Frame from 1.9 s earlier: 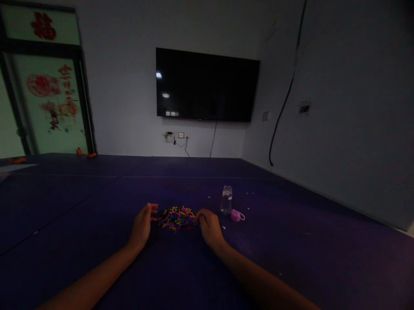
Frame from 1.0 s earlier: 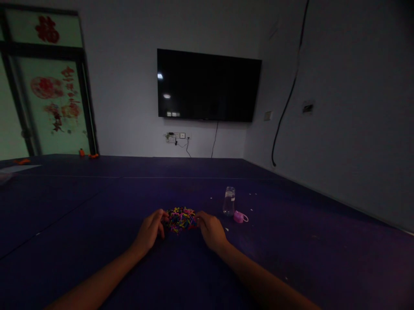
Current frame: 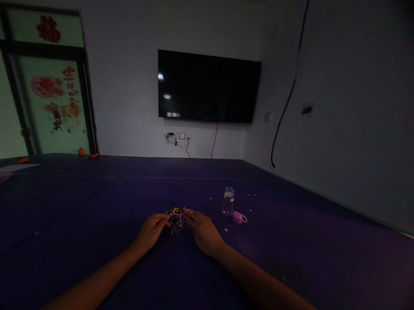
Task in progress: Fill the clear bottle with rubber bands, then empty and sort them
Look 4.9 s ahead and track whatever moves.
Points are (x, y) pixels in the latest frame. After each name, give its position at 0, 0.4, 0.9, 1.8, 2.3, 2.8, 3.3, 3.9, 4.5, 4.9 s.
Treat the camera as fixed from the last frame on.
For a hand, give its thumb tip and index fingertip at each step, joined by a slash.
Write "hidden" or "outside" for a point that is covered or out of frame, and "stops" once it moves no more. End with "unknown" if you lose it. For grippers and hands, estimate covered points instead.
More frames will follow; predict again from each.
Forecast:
left hand: (169, 216)/(172, 227) (166, 213)/(172, 219) (166, 213)/(168, 228) (171, 218)/(177, 225) (175, 224)/(183, 222) (160, 209)/(166, 217) (168, 214)/(165, 231) (170, 217)/(167, 233) (176, 226)/(177, 233) (178, 230)/(181, 232)
right hand: (193, 229)/(182, 219) (193, 226)/(184, 216) (194, 226)/(185, 216) (190, 227)/(180, 220) (186, 230)/(175, 225) (192, 230)/(181, 225) (188, 234)/(178, 234) (188, 235)/(178, 233) stops

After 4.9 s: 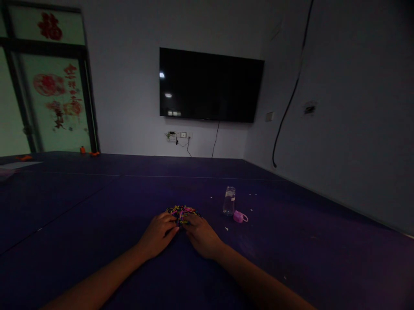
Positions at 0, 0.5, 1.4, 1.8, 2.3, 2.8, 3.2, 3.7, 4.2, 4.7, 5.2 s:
left hand: (179, 228)/(182, 230) (178, 230)/(183, 230) (180, 234)/(186, 230) (179, 234)/(185, 232) (179, 233)/(183, 233) (178, 232)/(183, 231) (178, 231)/(183, 229) (178, 233)/(185, 226) (177, 232)/(185, 223) (176, 226)/(184, 220) (176, 228)/(176, 228)
right hand: (188, 233)/(179, 228) (190, 230)/(181, 226) (191, 227)/(182, 225) (188, 231)/(179, 230) (186, 233)/(178, 232) (186, 235)/(178, 227) (188, 232)/(179, 226) (188, 232)/(178, 224) (189, 230)/(178, 218) (188, 232)/(179, 215) (186, 239)/(173, 230)

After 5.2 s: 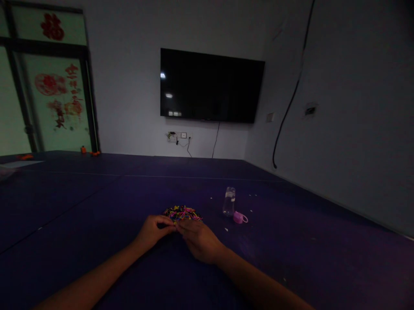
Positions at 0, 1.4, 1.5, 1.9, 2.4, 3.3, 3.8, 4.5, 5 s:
small bunch of yellow rubber bands: (176, 226) (177, 281) (177, 286) (178, 292) stops
yellow rubber band: hidden hidden hidden hidden hidden (177, 247) (176, 259) (180, 261) (178, 263)
left hand: (177, 228)/(176, 228) (172, 260)/(170, 286) (172, 267)/(166, 297) (169, 243)/(174, 237) (170, 246)/(175, 235) (174, 254)/(181, 258) (174, 261)/(174, 271) (177, 270)/(187, 268) (175, 268)/(177, 271)
right hand: (186, 239)/(173, 230) (194, 283)/(178, 286) (193, 298)/(175, 301) (196, 245)/(183, 235) (191, 240)/(185, 228) (193, 240)/(184, 227) (187, 257)/(179, 266) (180, 266)/(175, 265) (183, 264)/(178, 267)

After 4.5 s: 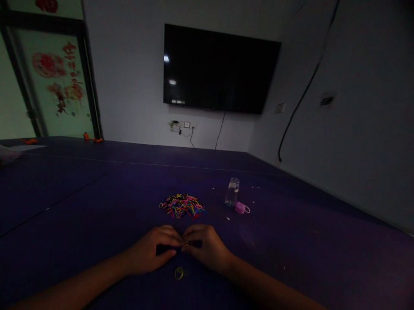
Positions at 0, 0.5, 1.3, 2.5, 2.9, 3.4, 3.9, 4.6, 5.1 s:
yellow rubber band: (182, 245) (180, 247) (186, 272) (185, 264) stops
left hand: (179, 254)/(189, 253) (178, 252)/(179, 255) (184, 275)/(191, 279) (173, 231)/(181, 220) (173, 232)/(177, 219) stops
right hand: (182, 250)/(178, 249) (185, 249)/(180, 251) (197, 210)/(193, 210) (197, 219)/(188, 214) (199, 216)/(192, 209) (196, 220)/(188, 213) stops

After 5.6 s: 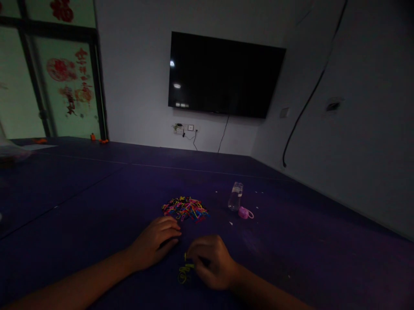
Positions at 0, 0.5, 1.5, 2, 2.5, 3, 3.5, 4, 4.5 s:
yellow rubber band: (186, 257) (189, 268) stops
yellow rubber band: hidden hidden hidden hidden hidden hidden (185, 233) (178, 265) (177, 271)
left hand: (178, 242)/(185, 239) (180, 247)/(185, 247) (177, 236)/(180, 224) (177, 236)/(180, 222) (176, 235)/(181, 220) (174, 230)/(182, 220) (179, 238)/(186, 242) (181, 255)/(181, 269) (177, 228)/(183, 228)
right hand: (195, 263)/(189, 270) (196, 255)/(194, 264) (198, 224)/(191, 223) (199, 224)/(192, 225) (200, 223)/(193, 219) (197, 228)/(189, 226) (196, 237)/(188, 243) (197, 250)/(190, 259) (202, 223)/(198, 226)

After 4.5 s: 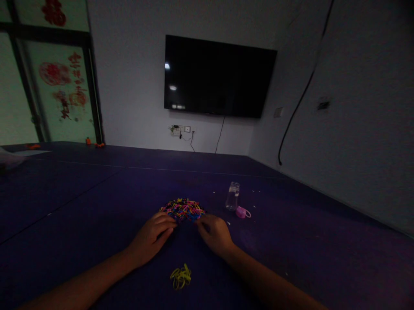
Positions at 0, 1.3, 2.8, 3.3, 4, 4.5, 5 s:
left hand: (174, 231)/(180, 230) (175, 223)/(182, 217) (170, 219)/(178, 215) (171, 220)/(178, 215) (173, 225)/(179, 218) (176, 230)/(185, 220) (178, 231)/(184, 220)
right hand: (199, 224)/(195, 227) (202, 217)/(194, 211) (206, 216)/(199, 217) (208, 215)/(201, 214) (205, 219)/(196, 216) (203, 217)/(196, 217) (203, 218)/(197, 221)

